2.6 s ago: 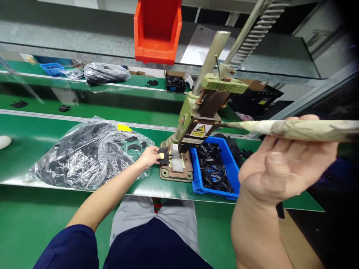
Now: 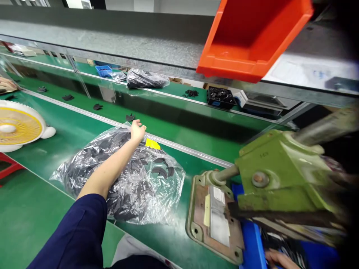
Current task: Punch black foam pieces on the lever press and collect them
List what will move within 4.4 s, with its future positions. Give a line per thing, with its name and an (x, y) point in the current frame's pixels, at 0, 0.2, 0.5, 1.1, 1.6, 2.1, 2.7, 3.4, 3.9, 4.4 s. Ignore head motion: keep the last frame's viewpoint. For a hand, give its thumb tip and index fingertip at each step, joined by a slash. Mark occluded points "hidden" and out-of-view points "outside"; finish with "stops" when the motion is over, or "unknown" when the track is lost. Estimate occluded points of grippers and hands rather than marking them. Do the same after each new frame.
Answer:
small black clip: hidden hidden outside outside outside outside outside (223, 211) (222, 210) (223, 214)

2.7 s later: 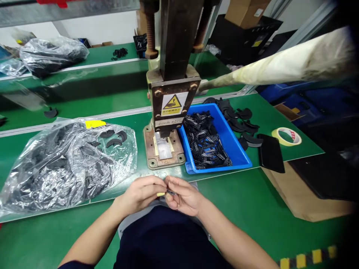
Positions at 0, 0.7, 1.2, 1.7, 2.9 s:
tape-wrapped press lever: (275, 67) (275, 67) (248, 103) (227, 130) (211, 133)
small black clip: (169, 191) (161, 140) (162, 140) (163, 141) hidden
left hand: (160, 193)/(168, 191) (152, 146)/(160, 144) (153, 145)/(161, 143) (152, 146)/(161, 144) (112, 150)/(120, 148)
right hand: (169, 183)/(169, 186) (215, 167)/(210, 169) unknown

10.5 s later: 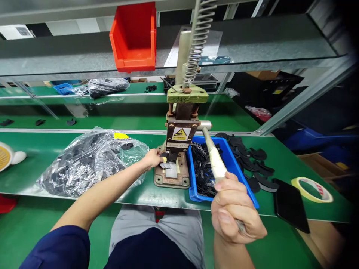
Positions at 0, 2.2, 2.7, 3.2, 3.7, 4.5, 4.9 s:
tape-wrapped press lever: (216, 161) hidden hidden (232, 125) stops
curved black foam piece: (165, 164) (100, 124) (97, 124) (94, 124) stops
curved black foam piece: (165, 156) (100, 124) (97, 124) (94, 124) stops
small black clip: hidden hidden hidden hidden (176, 196) (172, 204) (170, 201)
left hand: (167, 162)/(164, 157) (106, 125)/(104, 124) unknown

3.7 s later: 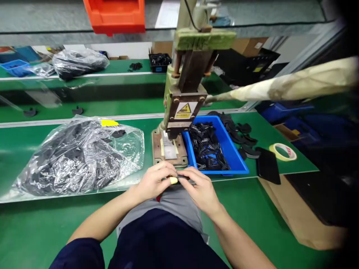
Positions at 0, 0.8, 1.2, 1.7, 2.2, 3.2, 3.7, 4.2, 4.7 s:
tape-wrapped press lever: (280, 87) (280, 87) (280, 87) (280, 87) (280, 87) (280, 87) (243, 116) (217, 136) (221, 135)
small black clip: (181, 176) (175, 184) (174, 181) (175, 174) (176, 183) (168, 142) (168, 145) hidden hidden
left hand: (175, 180)/(178, 178) (168, 186)/(173, 186) (165, 184)/(170, 183) (164, 181)/(172, 177) (168, 184)/(174, 183) (158, 147)/(167, 145) (158, 148)/(166, 146) (133, 141)/(138, 141) (123, 130)/(121, 131)
right hand: (180, 178)/(176, 175) (174, 187)/(175, 185) (170, 184)/(172, 182) (174, 176)/(173, 174) (180, 178)/(172, 182) (263, 149)/(246, 134) unknown

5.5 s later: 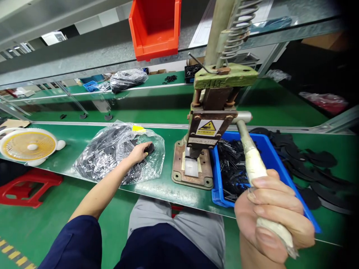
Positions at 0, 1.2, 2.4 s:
curved black foam piece: (149, 149) (159, 148) (183, 158)
left hand: (144, 154)/(152, 143) (162, 145)/(157, 148) (188, 157)/(183, 154)

